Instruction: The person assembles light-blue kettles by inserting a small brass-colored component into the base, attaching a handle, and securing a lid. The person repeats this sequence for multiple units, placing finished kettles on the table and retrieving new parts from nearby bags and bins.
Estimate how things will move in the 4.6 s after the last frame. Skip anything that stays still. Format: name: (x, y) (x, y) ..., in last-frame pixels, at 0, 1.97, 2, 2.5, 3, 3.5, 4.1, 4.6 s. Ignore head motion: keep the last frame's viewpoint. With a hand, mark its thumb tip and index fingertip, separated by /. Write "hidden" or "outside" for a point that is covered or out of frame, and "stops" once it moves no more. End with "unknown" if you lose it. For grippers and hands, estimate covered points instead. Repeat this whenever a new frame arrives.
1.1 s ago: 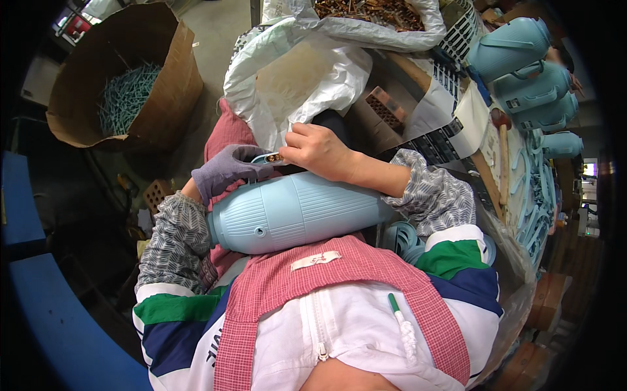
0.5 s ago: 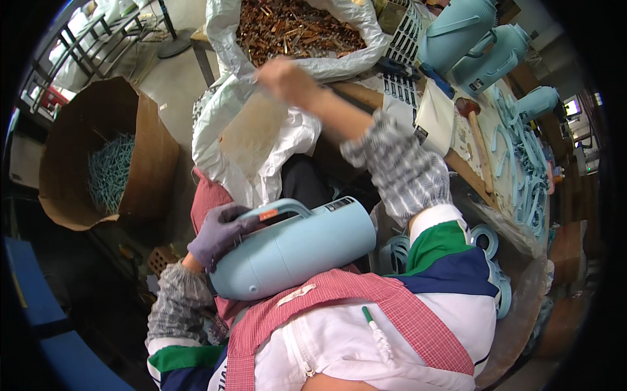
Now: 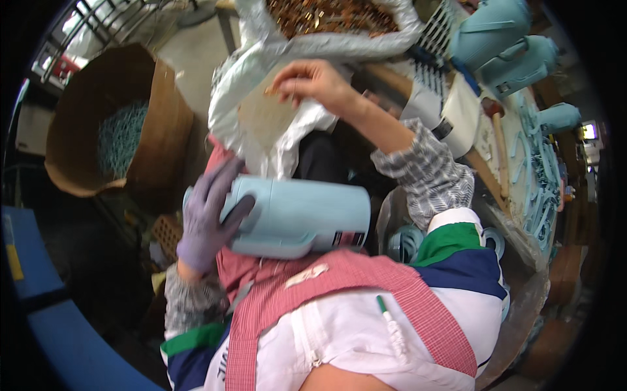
light-blue kettle body: (284, 215) (273, 218) (273, 219) (315, 216) (354, 231) (300, 166) (287, 163) (290, 168)
small brass-colored insert: hidden hidden hidden hidden hidden (266, 104) (255, 123) hidden
small brass-colored insert: (269, 90) (259, 245) (259, 245) hidden hidden hidden hidden (277, 106)
round light-blue base cap with black center: hidden hidden hidden hidden hidden hidden (406, 160) (369, 150)
left hand: (251, 201)/(244, 170) (259, 261)/(246, 230) (258, 261)/(246, 230) (262, 230)/(264, 201) (288, 157)/(290, 146) (188, 151)/(211, 150) (194, 172)/(211, 166) (176, 166)/(160, 109)
right hand: (284, 87)/(276, 82) (274, 248)/(270, 242) (274, 249)/(270, 243) (297, 230)/(297, 208) (383, 200)/(375, 194) (433, 232)/(437, 226) (389, 205)/(406, 175) (371, 128)/(351, 126)

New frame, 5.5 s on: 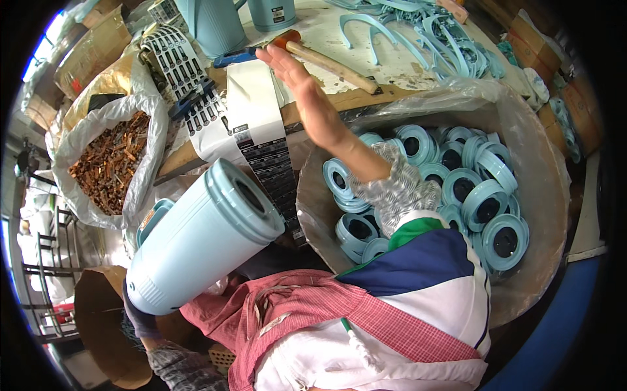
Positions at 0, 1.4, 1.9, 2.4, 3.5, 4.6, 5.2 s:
light-blue kettle body: (198, 242) (191, 237) (179, 304) (158, 248) (163, 229) (206, 318) (197, 336)
round light-blue base cap with black center: (247, 197) (218, 165) (175, 271) (182, 163) hidden hidden hidden
light-blue U-shaped carrying handle: (370, 22) (370, 22) (370, 22) (370, 22) (370, 22) (136, 137) (144, 273)
left hand: (126, 276)/(139, 263) (144, 313)/(136, 299) unknown
right hand: (294, 99)/(253, 70) (224, 172)/(220, 166) (231, 326)/(204, 313) (198, 177)/(185, 167) (224, 140)/(217, 142) (190, 182)/(179, 176) (184, 291)/(180, 288)

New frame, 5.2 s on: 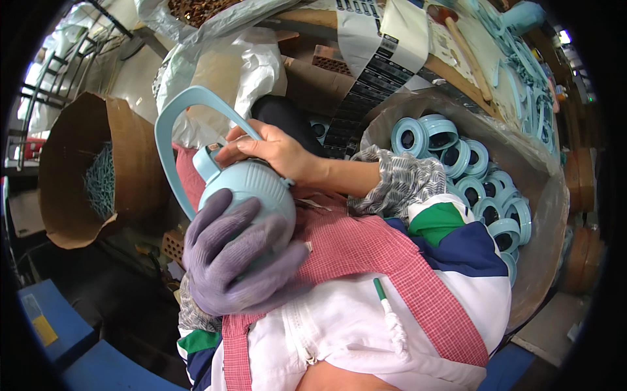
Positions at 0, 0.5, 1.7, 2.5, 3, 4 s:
light-blue kettle body: (250, 200) (279, 202) outside outside stops
light-blue U-shaped carrying handle: (191, 96) (192, 104) outside hidden hidden hidden
small black sticker label: hidden hidden hidden (387, 45) (363, 58) (299, 100)
light-blue kettle body: hidden hidden hidden hidden (240, 301) (183, 291)
left hand: (294, 284)/(288, 257) (201, 193)/(215, 181) (161, 172)/(167, 151) (202, 167)/(203, 155) (227, 308)/(225, 310) (133, 260)/(130, 254)
right hand: (243, 138)/(232, 135) (268, 136)/(253, 131) outside (389, 44)/(396, 33) (420, 37)/(423, 33) (299, 107)/(300, 97)

